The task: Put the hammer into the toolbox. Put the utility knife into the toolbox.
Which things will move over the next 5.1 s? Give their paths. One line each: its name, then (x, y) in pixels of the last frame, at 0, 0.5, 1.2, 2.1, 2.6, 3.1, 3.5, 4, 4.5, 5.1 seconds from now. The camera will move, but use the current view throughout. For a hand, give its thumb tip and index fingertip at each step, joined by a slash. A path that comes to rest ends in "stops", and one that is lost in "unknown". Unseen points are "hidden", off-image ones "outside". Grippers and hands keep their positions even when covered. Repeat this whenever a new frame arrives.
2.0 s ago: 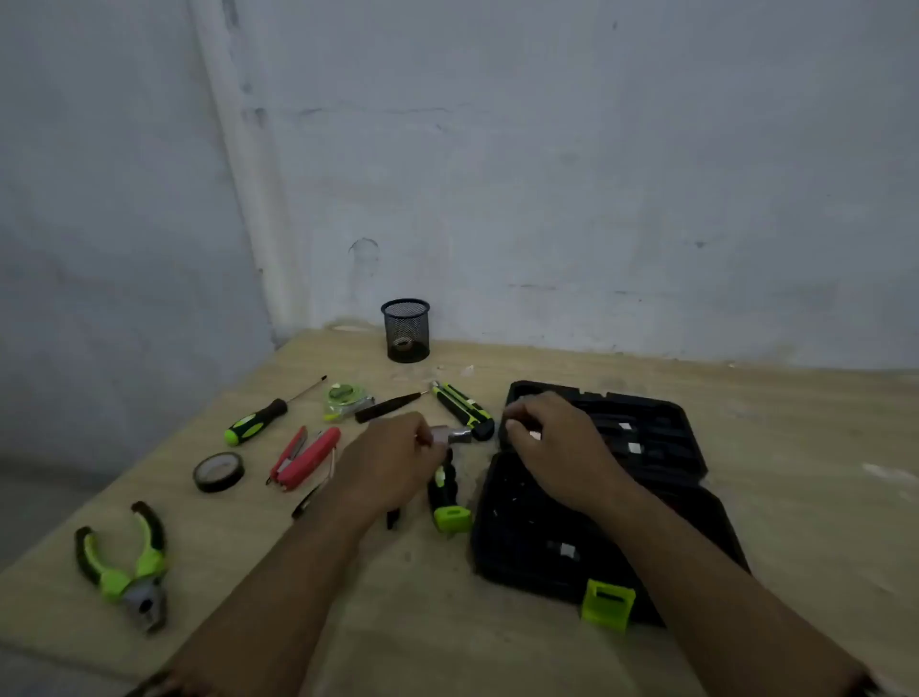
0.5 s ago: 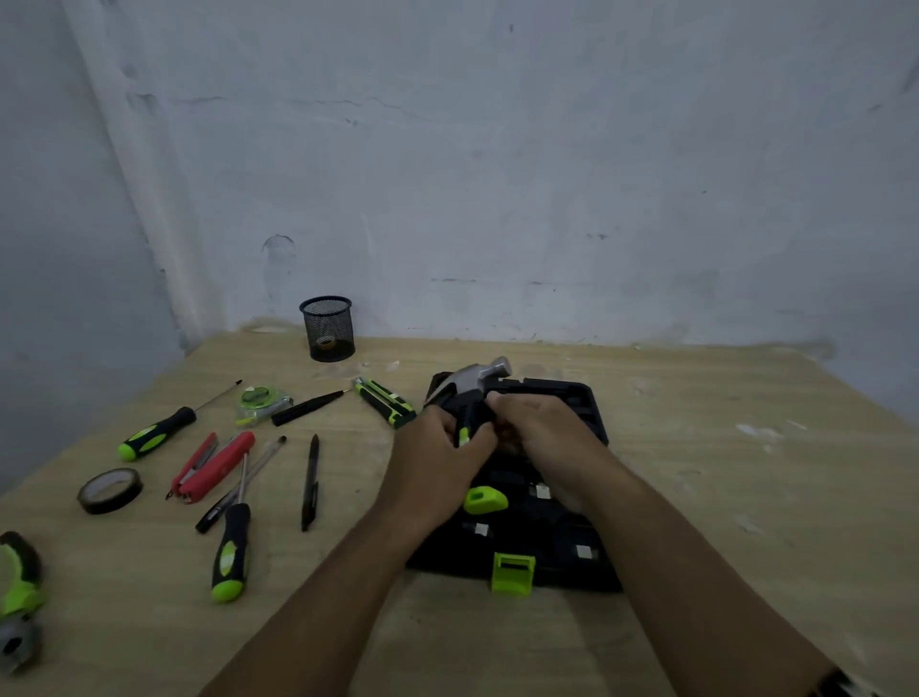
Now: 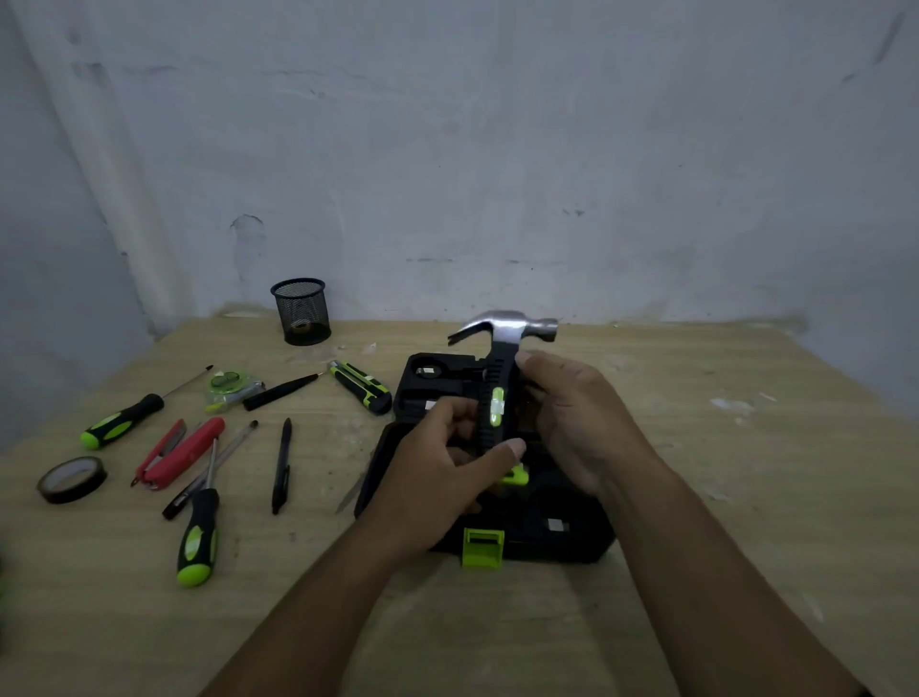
claw hammer with black and green handle: (498, 391) (509, 364) (532, 428) (447, 475) (429, 478) (444, 489) (444, 490) (429, 485) (418, 491) (442, 492)
left hand: (517, 441)/(498, 413) (522, 455)/(520, 449) (414, 419)/(413, 432) (392, 403)/(398, 417) (411, 431)/(411, 436) (431, 482)/(419, 476) (430, 487)/(412, 485) (387, 491)/(406, 443) (393, 491)/(405, 445) (371, 426)/(365, 448)
right hand: (521, 357)/(492, 366) (533, 326)/(506, 325) (513, 416)/(508, 416) (430, 487)/(423, 457) (415, 487)/(414, 456) (483, 504)/(483, 500) (481, 505)/(489, 515) (447, 494)/(444, 506) (417, 484)/(446, 511) (414, 446)/(443, 466)

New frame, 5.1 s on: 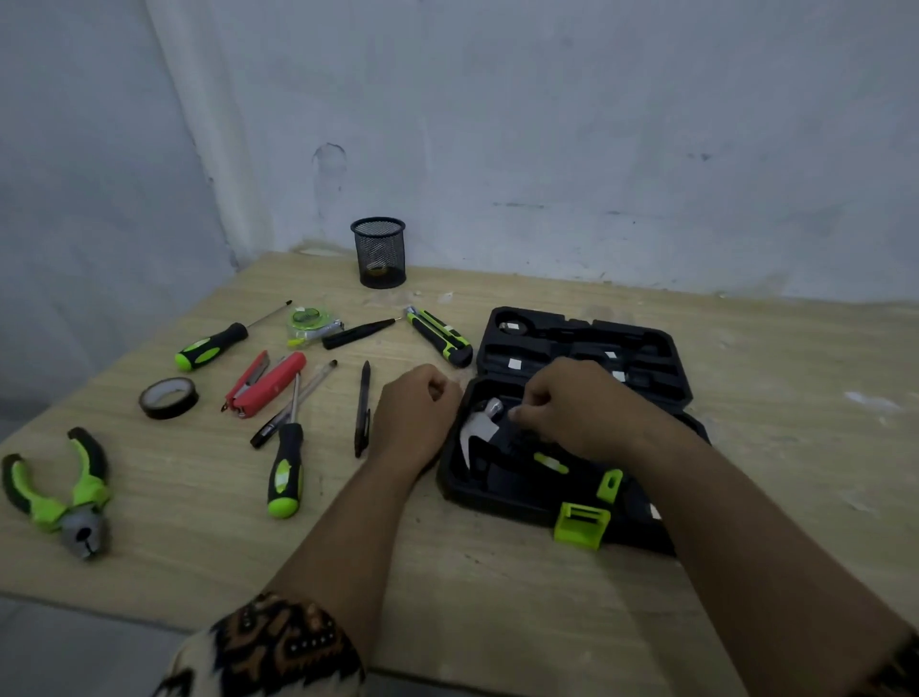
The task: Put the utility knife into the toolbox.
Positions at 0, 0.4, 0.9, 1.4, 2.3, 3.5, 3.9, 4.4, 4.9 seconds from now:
green and black utility knife: (439, 335) (438, 331) (439, 316) (542, 325) (616, 376) (704, 367) (667, 347) (621, 337) (612, 335)
left hand: (455, 379)/(449, 401) (430, 363)/(430, 395) (434, 366)/(434, 398) (461, 355)/(467, 384) (568, 355)/(576, 356) (561, 384)/(561, 394) (554, 349)/(550, 367) (569, 341)/(573, 322) (565, 341)/(567, 323)
right hand: (509, 406)/(539, 432) (445, 340)/(468, 337) (436, 321)/(471, 323) (554, 349)/(574, 361) (679, 426)/(691, 366) (716, 392)/(730, 370) (682, 367)/(690, 346) (644, 349)/(643, 327) (630, 346)/(640, 327)

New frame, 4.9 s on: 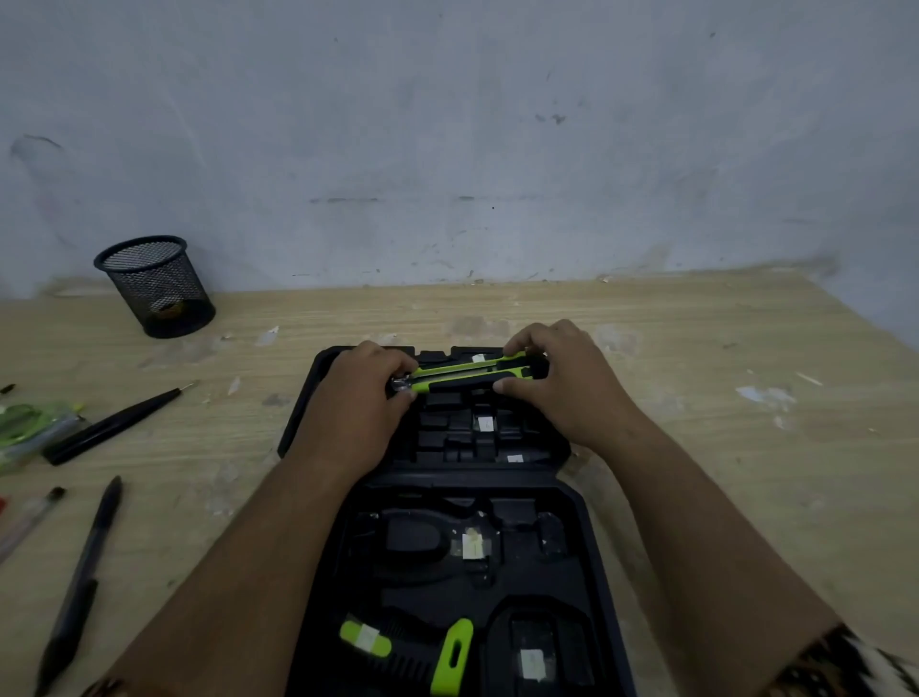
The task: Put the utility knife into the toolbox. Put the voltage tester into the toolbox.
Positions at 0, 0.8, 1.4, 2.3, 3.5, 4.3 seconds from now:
green and black utility knife: (468, 372) (459, 373) (464, 382) (451, 386) (461, 383) (461, 383)
black pen-shaped voltage tester: (113, 424) (113, 424) (113, 424) (113, 424) (194, 349) (405, 410)
left hand: (413, 386)/(415, 360) (410, 381)/(417, 361) (413, 386)/(417, 379) (368, 382)/(381, 394) (176, 357)/(186, 343) (378, 387)/(407, 363)
right hand: (493, 383)/(503, 354) (520, 378)/(505, 354) (496, 401)/(515, 421) (466, 413)/(481, 405) (259, 461)/(272, 410) (436, 490)/(418, 476)

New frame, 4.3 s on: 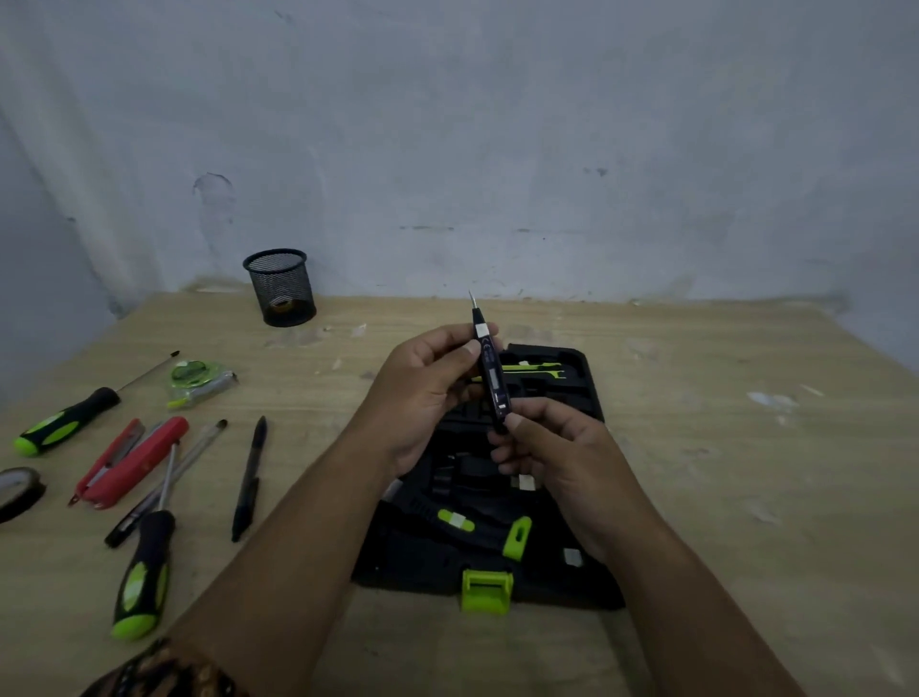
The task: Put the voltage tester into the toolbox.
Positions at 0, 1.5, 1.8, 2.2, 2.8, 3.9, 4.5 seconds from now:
black pen-shaped voltage tester: (490, 366) (580, 356) (548, 355) (526, 378) (527, 384) (532, 390) (520, 390)
left hand: (475, 347)/(496, 332) (474, 379)/(468, 394) (478, 385)/(480, 379) (479, 383)/(487, 378) (477, 383)/(487, 377) (511, 387)/(494, 402) (492, 395)/(499, 390)
right hand: (510, 420)/(497, 413) (611, 343)/(605, 358) (585, 347)/(577, 357) (569, 363)/(567, 374) (566, 376)/(567, 381) (553, 384)/(567, 407) (527, 407)/(545, 408)

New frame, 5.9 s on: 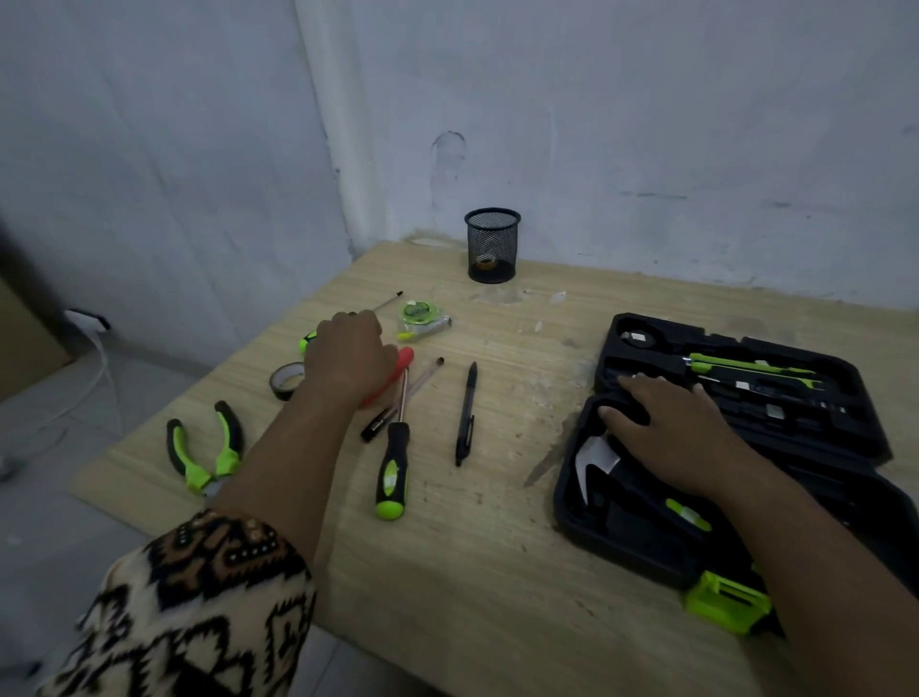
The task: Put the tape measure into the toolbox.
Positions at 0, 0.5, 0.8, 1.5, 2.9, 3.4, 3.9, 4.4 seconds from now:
green and clear tape measure: (419, 315) (419, 315) (442, 289) (798, 378) (831, 393) (904, 435) (865, 458) (877, 463)
left hand: (399, 343)/(374, 329) (425, 326)/(415, 306) (449, 311)/(430, 277) (795, 418)/(789, 331) (739, 427)/(743, 404) (742, 458)/(751, 437) (761, 462)/(763, 438) (804, 468)/(790, 489)
right hand: (603, 404)/(617, 373) (602, 405)/(616, 373) (602, 403)/(616, 372) (824, 392)/(800, 380) (858, 411)/(841, 403) outside/(905, 412) (899, 432)/(871, 460) outside/(902, 427)

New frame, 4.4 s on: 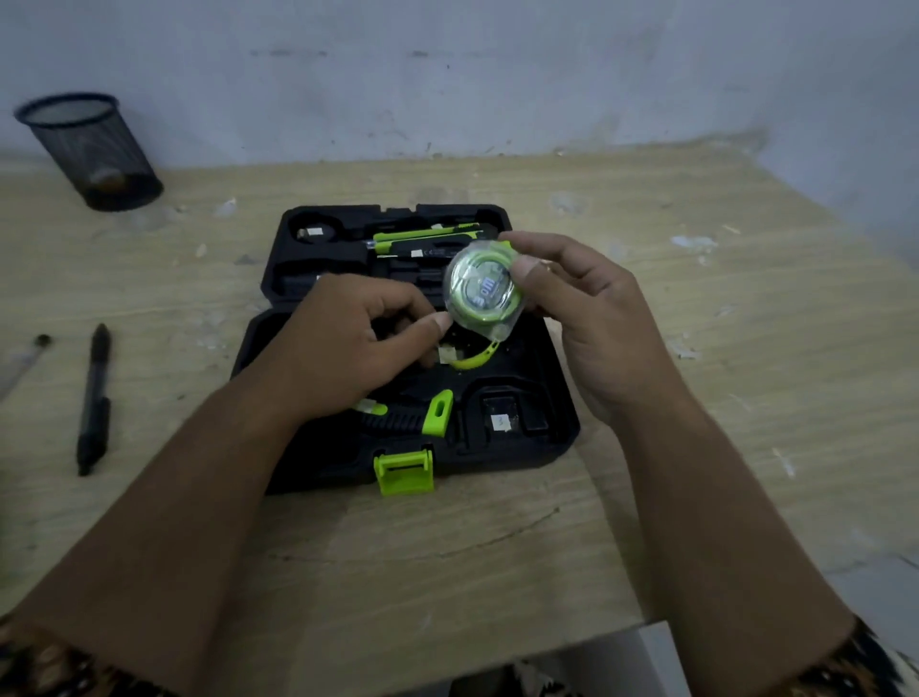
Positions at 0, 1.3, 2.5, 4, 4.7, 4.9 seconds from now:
green and clear tape measure: (485, 289) (456, 277) (488, 331) (502, 396) stops
left hand: (443, 316)/(441, 340) (434, 295)/(434, 267) (441, 308)/(481, 263) (500, 403)/(508, 359) (488, 415)/(510, 371) (492, 435)/(512, 370)
right hand: (518, 269)/(503, 249) (492, 325)/(478, 319) (486, 356)/(509, 260) (521, 376)/(520, 366) (514, 372)/(520, 374) (511, 382)/(513, 372)

